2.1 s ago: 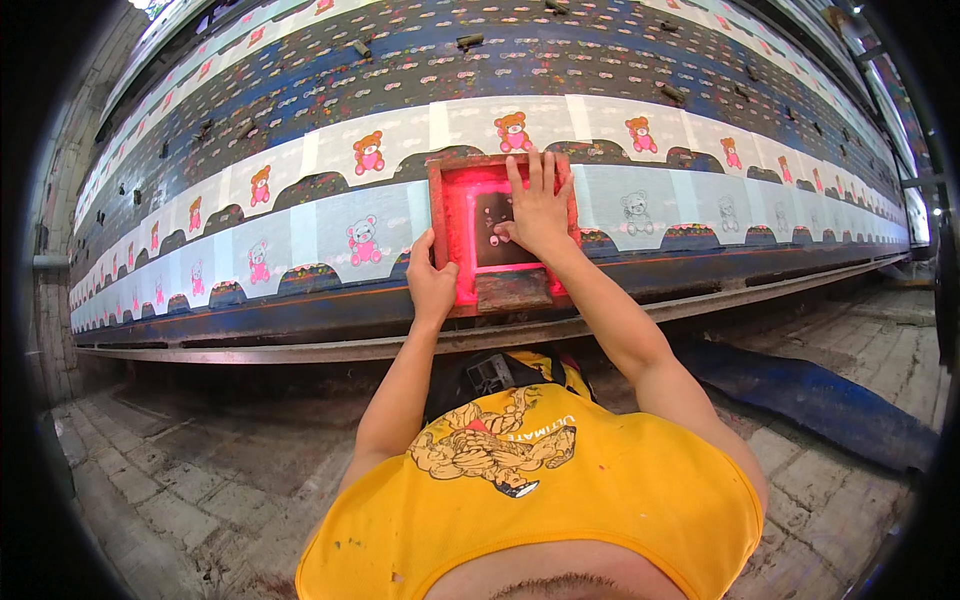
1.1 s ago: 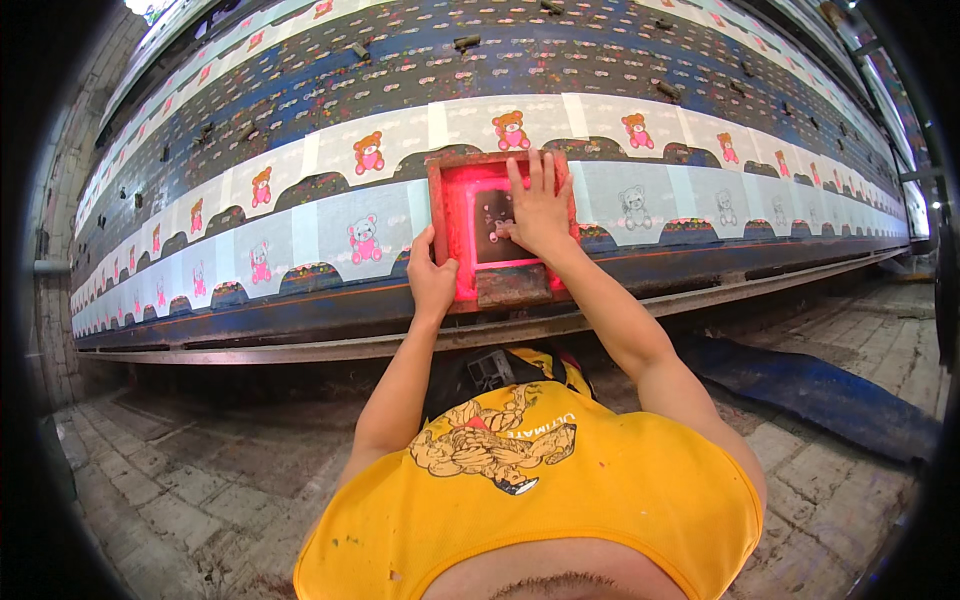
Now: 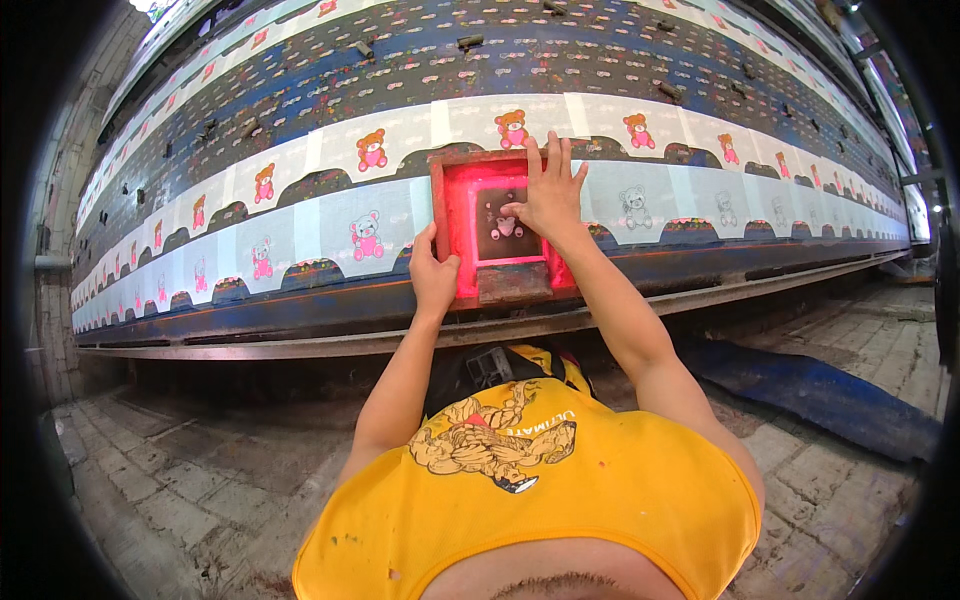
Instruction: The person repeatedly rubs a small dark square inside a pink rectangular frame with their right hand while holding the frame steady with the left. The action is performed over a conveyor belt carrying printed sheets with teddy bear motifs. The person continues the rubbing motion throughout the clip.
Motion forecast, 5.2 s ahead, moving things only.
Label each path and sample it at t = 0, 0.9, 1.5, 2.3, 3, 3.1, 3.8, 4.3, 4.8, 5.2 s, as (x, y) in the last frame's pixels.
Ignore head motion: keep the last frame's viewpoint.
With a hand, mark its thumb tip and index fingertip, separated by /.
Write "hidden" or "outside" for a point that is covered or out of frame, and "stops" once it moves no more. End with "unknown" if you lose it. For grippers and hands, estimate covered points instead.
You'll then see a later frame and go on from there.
small dark squeegee: (513, 282) (513, 282) (513, 282) (513, 282) (513, 282) (513, 282) (510, 265) (505, 210) (507, 242) (616, 267)
right hand: (508, 213)/(529, 144) (520, 229)/(537, 159) (507, 225)/(523, 154) (500, 236)/(504, 164) (569, 213)/(582, 200) (571, 229)/(582, 214) (529, 272)/(523, 263) (523, 216)/(513, 204) (526, 243)/(518, 235) (550, 267)/(571, 242)

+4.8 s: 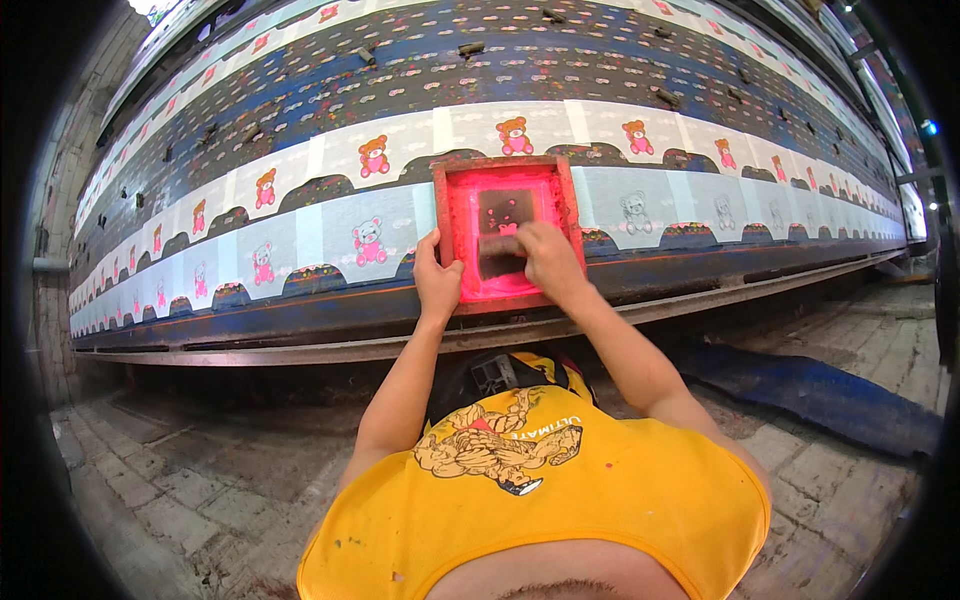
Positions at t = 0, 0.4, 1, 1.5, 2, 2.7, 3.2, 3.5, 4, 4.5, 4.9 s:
wooden printing screen frame with pink ink: (509, 234) (509, 230) (617, 220) (614, 222) (620, 223) (620, 225) (629, 223) (669, 213) (708, 218) stops
small dark squeegee: (509, 246) (616, 271) (616, 271) (616, 271) (625, 263) (626, 199) (744, 261) stops
left hand: (456, 261)/(438, 232) (454, 260)/(437, 229) (565, 248)/(549, 214) (567, 247)/(552, 216) (572, 247)/(557, 216) (574, 249)/(559, 219) (576, 249)/(558, 216) (623, 240)/(611, 205) (672, 240)/(657, 211) stops
right hand: (528, 247)/(520, 239) (552, 271)/(573, 246) (665, 258)/(676, 241) (662, 282)/(674, 253) (649, 271)/(646, 256) (642, 210)/(637, 201) (676, 251)/(689, 237) (714, 243)/(716, 236) (745, 241)/(745, 235) (744, 245)/(746, 238) (717, 220)/(735, 183)

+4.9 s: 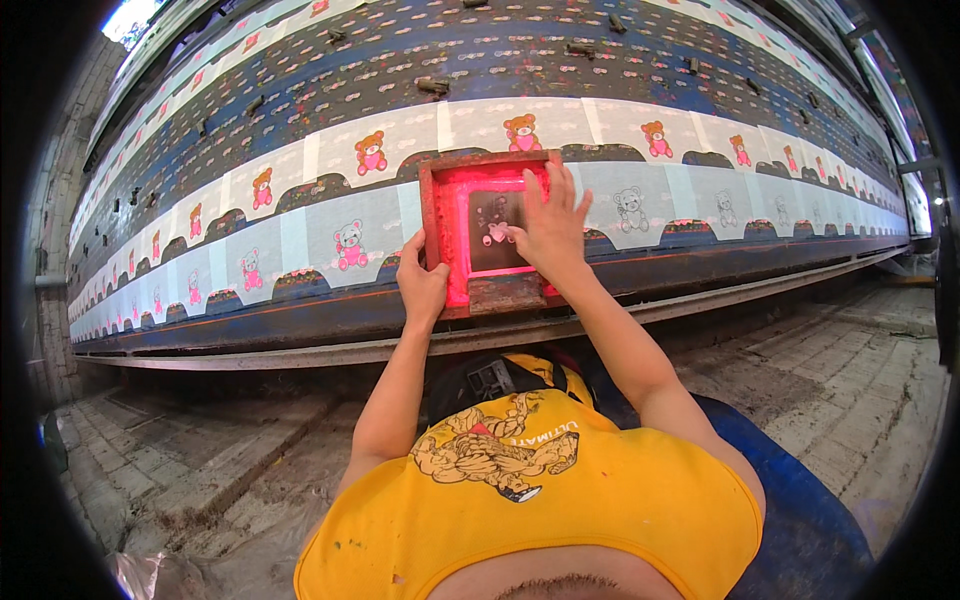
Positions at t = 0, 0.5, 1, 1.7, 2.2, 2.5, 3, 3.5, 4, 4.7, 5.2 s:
small dark squeegee: (506, 294) (506, 294) (506, 294) (506, 294) (506, 294) (506, 294) (502, 282) (472, 221) (495, 219) (496, 189) (503, 262)
right hand: (509, 230)/(530, 175) (499, 217)/(511, 153) (502, 203)/(519, 141) (489, 233)/(501, 165) (550, 188)/(582, 159) (570, 242)/(586, 223) (515, 297)/(509, 279) (495, 203)/(465, 206) (518, 227)/(499, 215) (512, 195)/(508, 191) (520, 278)/(511, 260)

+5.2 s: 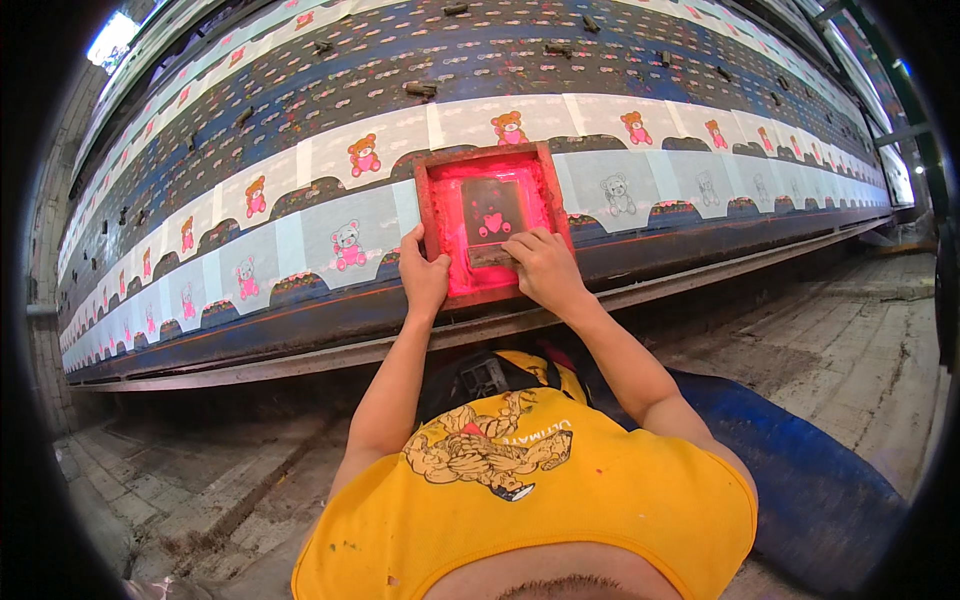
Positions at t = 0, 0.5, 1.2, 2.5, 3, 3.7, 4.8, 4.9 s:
wooden printing screen frame with pink ink: (492, 225) (494, 222) (608, 206) (597, 207) stops
small dark squeegee: (499, 253) (506, 279) (506, 279) (610, 259) stops
left hand: (443, 255)/(423, 227) (440, 255)/(421, 224) (556, 235)/(539, 205) stops
right hand: (518, 267)/(508, 250) (558, 243)/(570, 234) (666, 225)/(665, 219) (626, 277)/(625, 254) stops

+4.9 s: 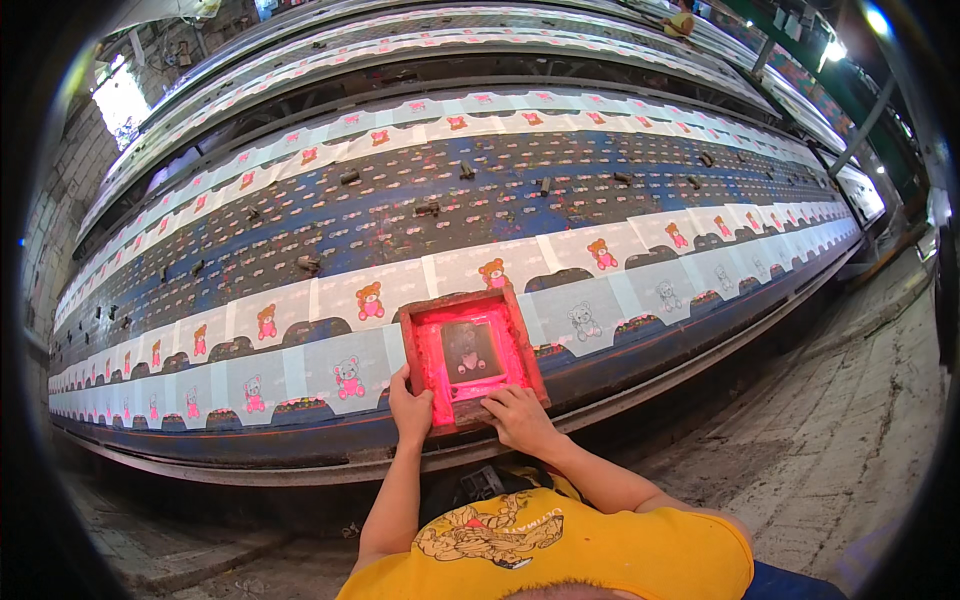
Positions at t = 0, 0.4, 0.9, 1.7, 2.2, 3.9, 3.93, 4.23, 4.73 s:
wooden printing screen frame with pink ink: (473, 360) (473, 360) (473, 361) (474, 361) (472, 360) (574, 337) stops
small dark squeegee: (482, 410) (482, 409) (482, 409) (481, 410) (473, 371) (585, 383) stops

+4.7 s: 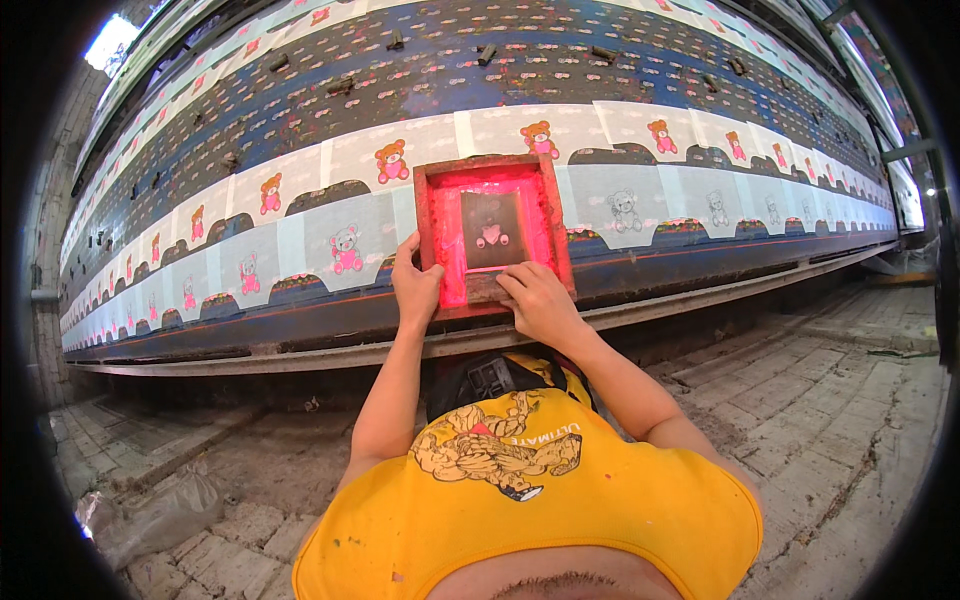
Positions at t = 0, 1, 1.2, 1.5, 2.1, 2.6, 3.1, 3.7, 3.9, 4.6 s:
wooden printing screen frame with pink ink: (492, 235) (493, 237) (495, 235) (490, 235) (607, 221) stops
small dark squeegee: (498, 286) (494, 231) (502, 285) (609, 276) (609, 276) (609, 276) (611, 263) (615, 276) (613, 273) (606, 188)
left hand: (438, 266)/(417, 234) (441, 266)/(422, 236) (441, 265)/(421, 234) (439, 265)/(420, 234) (554, 249)/(536, 216) (559, 249)/(539, 218) stops
right hand: (513, 302)/(503, 280) (514, 241)/(501, 230) (516, 299)/(504, 280) (556, 265)/(570, 249) (662, 254)/(669, 243) (665, 259)/(673, 242) (642, 269)/(636, 253) (642, 288)/(635, 271) (642, 283)/(635, 266) (629, 198)/(621, 188)

